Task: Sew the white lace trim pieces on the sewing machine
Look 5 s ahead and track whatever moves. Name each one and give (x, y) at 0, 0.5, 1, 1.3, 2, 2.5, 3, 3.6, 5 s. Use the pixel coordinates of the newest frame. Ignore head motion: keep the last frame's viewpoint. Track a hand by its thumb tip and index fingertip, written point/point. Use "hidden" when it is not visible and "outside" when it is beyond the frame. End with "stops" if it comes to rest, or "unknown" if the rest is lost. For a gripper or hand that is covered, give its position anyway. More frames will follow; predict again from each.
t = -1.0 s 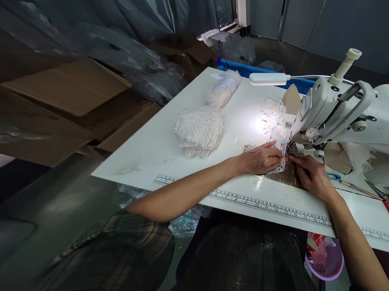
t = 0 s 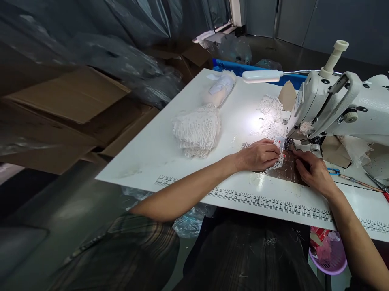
white lace trim piece: (277, 154) (277, 152) (277, 153) (278, 153) (278, 153) (277, 151) (276, 150) (277, 148) (278, 144)
left hand: (278, 157)/(278, 160) (278, 156)/(277, 158) (278, 158)/(277, 157) (278, 158)/(278, 157) (277, 158)/(278, 158) (277, 158)/(277, 157) (276, 157)/(277, 153) (279, 155)/(279, 153) (279, 151)/(283, 153)
right hand: (297, 160)/(289, 152) (289, 168)/(278, 160) (295, 161)/(285, 151) (294, 163)/(282, 153) (293, 161)/(282, 152) (291, 166)/(277, 160) (290, 168)/(276, 159) (289, 168)/(278, 160) (289, 165)/(279, 157)

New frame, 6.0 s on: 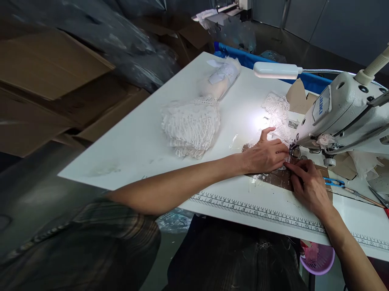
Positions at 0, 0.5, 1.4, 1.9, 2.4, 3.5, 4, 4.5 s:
white lace trim piece: (283, 147) (282, 145) (285, 146) (286, 144) (285, 144) (283, 139) (275, 138) (275, 137)
blue thread snips: (334, 183) (334, 183) (334, 183) (334, 183) (334, 183) (333, 186) (294, 154) (292, 151)
left hand: (285, 157)/(285, 159) (286, 154)/(285, 158) (286, 147)/(279, 153) (286, 155)/(285, 158) (286, 155)/(282, 159) (289, 157)/(290, 154) (286, 151)/(289, 141) (286, 151)/(290, 141)
right hand: (294, 172)/(283, 164) (293, 171)/(284, 160) (309, 158)/(304, 159) (306, 161)/(301, 158) (306, 161)/(302, 157) (322, 182)/(322, 180) (294, 156)/(297, 159) (289, 152)/(293, 150)

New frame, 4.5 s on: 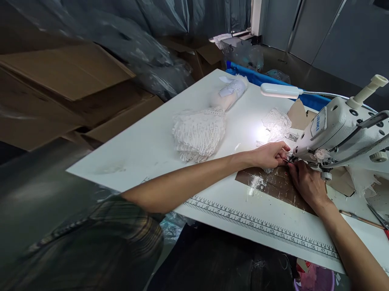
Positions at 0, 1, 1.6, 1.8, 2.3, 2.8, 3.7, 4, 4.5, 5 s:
white lace trim piece: (275, 149) (277, 163) (281, 158) (282, 157) (283, 154) (282, 155) (284, 154) (285, 154) (284, 152) (284, 149)
blue thread snips: (292, 163) (321, 189) (336, 197) stops
left hand: (286, 163)/(290, 153) (282, 156)/(284, 156) (286, 163)/(284, 166) (285, 165)/(280, 168) (285, 162)/(285, 165) (283, 162)/(285, 165) (285, 165)/(280, 171) (284, 169)/(282, 172) (285, 169)/(281, 171) (282, 172)/(279, 172)
right hand: (289, 163)/(293, 162) (315, 189)/(313, 183) (305, 173)/(298, 169) (305, 173)/(298, 168) (295, 176)/(287, 168) (290, 167)/(288, 167) (294, 176)/(285, 170) (298, 176)/(289, 169) (300, 176)/(291, 168) (294, 181)/(285, 171)

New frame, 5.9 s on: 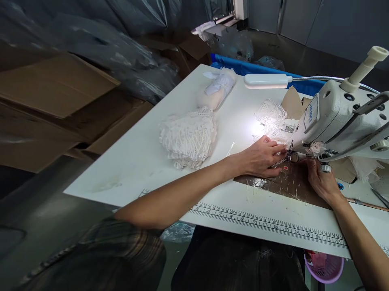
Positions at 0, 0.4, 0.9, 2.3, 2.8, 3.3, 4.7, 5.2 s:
white lace trim piece: hidden hidden hidden hidden hidden hidden (192, 115) (256, 168)
blue thread snips: (340, 186) (340, 186) (340, 186) (303, 182) (304, 179) (304, 179) hidden (310, 167)
stack of white lace pieces: (188, 137) (188, 137) (188, 137) (188, 137) (188, 137) (188, 137) (188, 137) (210, 142)
left hand: (282, 168)/(284, 159) (282, 167)/(285, 156) (269, 133)/(280, 131) unknown
right hand: (308, 159)/(300, 163) (307, 166)/(305, 161) (305, 169)/(302, 162) (298, 180)/(296, 178) stops

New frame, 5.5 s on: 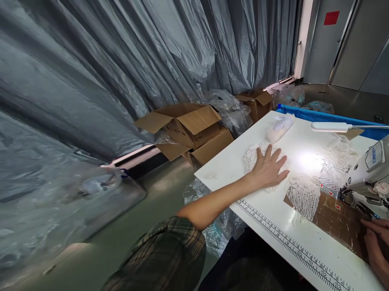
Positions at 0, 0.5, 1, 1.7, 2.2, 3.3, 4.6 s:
white lace trim piece: (304, 196) (304, 196) (307, 192) (312, 204) (311, 207) (322, 187) (330, 188)
stack of white lace pieces: (261, 164) (263, 153) (267, 155) stops
left hand: (287, 171)/(286, 156) (291, 164)/(293, 155) (309, 177)/(305, 181) (306, 183)/(312, 175) (330, 203)/(328, 204) (335, 178)/(331, 174) (328, 200)/(324, 201)

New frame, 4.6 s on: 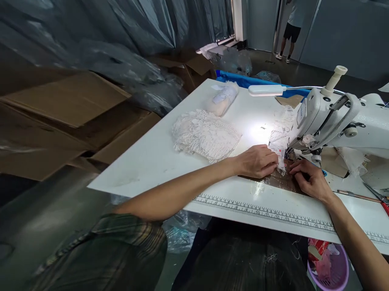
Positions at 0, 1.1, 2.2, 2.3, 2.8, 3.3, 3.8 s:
left hand: (276, 164)/(274, 166) (279, 171)/(280, 172) (273, 169)/(272, 172) stops
right hand: (295, 173)/(286, 174) (287, 172)/(279, 164) (289, 170)/(279, 161) (286, 169)/(277, 160) (293, 169)/(283, 160) (290, 171)/(277, 164) (293, 170)/(282, 161)

